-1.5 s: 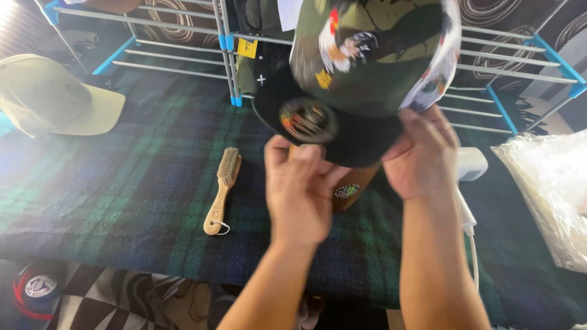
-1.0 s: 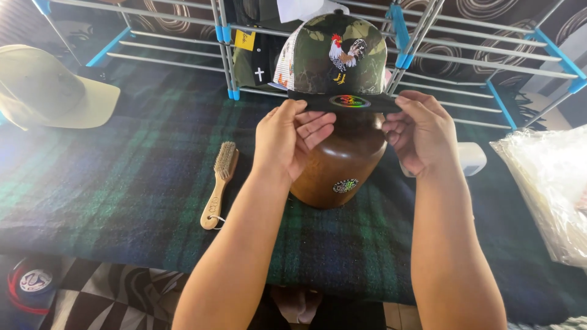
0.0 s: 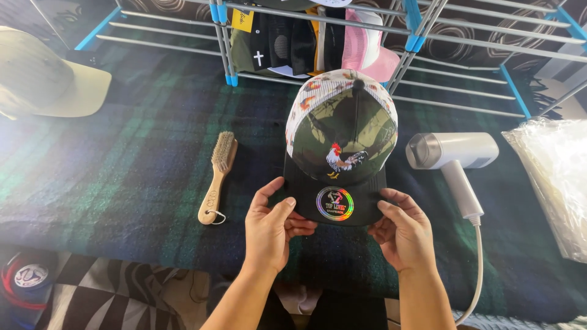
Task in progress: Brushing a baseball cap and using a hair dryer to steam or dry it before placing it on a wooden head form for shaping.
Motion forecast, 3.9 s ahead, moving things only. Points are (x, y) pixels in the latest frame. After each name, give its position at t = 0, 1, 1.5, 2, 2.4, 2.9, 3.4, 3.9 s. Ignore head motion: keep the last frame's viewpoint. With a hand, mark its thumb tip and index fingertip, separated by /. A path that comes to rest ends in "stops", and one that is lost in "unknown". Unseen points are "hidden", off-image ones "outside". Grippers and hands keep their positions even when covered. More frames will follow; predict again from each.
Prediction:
white handheld steamer: (453, 158) (453, 158) (453, 158) (453, 158) (456, 154) (457, 142) (485, 51) (364, 55)
left hand: (292, 202)/(282, 179) (280, 109)/(281, 94) (298, 91)/(315, 103) (296, 97)/(309, 110) (275, 118)/(284, 115) (267, 125)/(272, 117) stops
right hand: (381, 205)/(382, 193) (421, 120)/(411, 109) (414, 104)/(391, 115) (409, 100)/(383, 119) (452, 182)/(470, 180) (466, 173)/(478, 167) (510, 134)/(512, 87) (431, 96)/(413, 61)

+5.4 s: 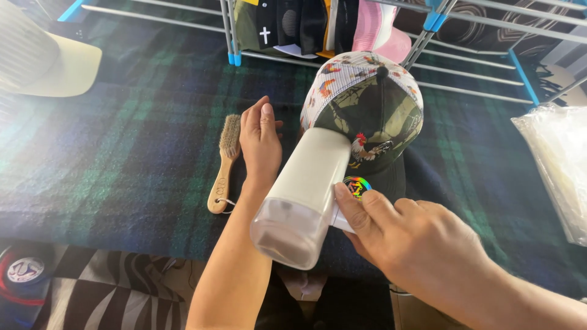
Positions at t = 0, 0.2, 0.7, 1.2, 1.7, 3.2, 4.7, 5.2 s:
camouflage rooster cap with white mesh back: (363, 124) (363, 124) (363, 124) (363, 124) (363, 124) (363, 124) (357, 108) (355, 129)
white handheld steamer: (305, 197) (376, 184) (436, 47) (495, 121) (473, 186) (435, 203) (387, 173) (439, 186)
left hand: (264, 107)/(269, 98) (278, 107)/(281, 98) (301, 113)/(300, 100) (299, 113)/(299, 101) (299, 113)/(300, 101) (303, 113)/(299, 101) (258, 185)/(305, 185) (307, 189)/(303, 181)
right hand: (363, 225)/(344, 185) (425, 226)/(423, 178) (478, 88)/(466, 78) (483, 174)/(475, 172) (451, 222)/(442, 215) (459, 212)/(462, 188) (413, 219)/(401, 193) (456, 226)/(456, 219)

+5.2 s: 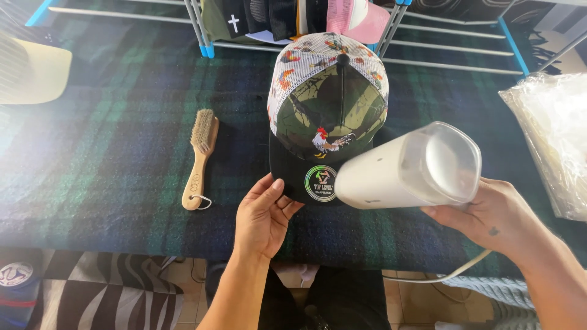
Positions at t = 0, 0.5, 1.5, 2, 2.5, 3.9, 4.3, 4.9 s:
camouflage rooster cap with white mesh back: (326, 117) (327, 122) (326, 121) (323, 123) (323, 123) (348, 199) (348, 206) (348, 231)
white handheld steamer: (413, 171) (552, 80) (484, 89) (452, 100) (447, 107) stops
left hand: (280, 182)/(277, 174) (280, 184)/(278, 174) (280, 183)/(280, 173) (252, 132)/(251, 118) (261, 111)/(263, 108) (267, 185)/(266, 168) (268, 212)/(281, 181) (261, 225)/(281, 235)
right hand: (434, 211)/(435, 204) (498, 140)/(492, 160) (477, 121)/(485, 121) (452, 136)/(472, 119) (424, 146)/(427, 134) (423, 221)/(440, 170) (421, 217)/(419, 190) (438, 235)/(407, 232)

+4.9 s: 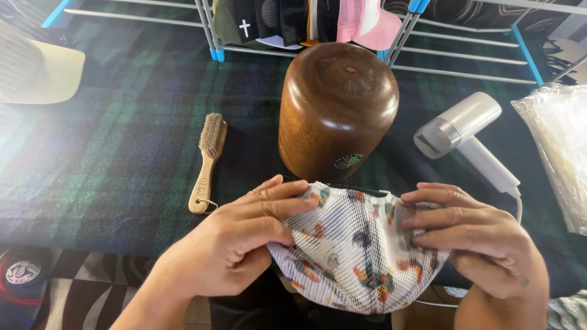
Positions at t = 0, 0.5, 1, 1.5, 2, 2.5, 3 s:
camouflage rooster cap with white mesh back: (358, 246) (352, 256) (369, 205) (447, 76) (404, 137) (360, 237) (365, 180)
left hand: (269, 237)/(290, 248) (254, 235)/(284, 239) (276, 170)/(296, 127) (301, 47)/(306, 12) (305, 124)/(297, 81) (294, 200)/(327, 152) (267, 148)/(269, 70)
right hand: (451, 253)/(418, 248) (457, 240)/(425, 246) (440, 151)/(441, 131) (484, 139)/(425, 111) (525, 156)/(517, 125) (417, 182)/(405, 151) (467, 180)/(407, 157)

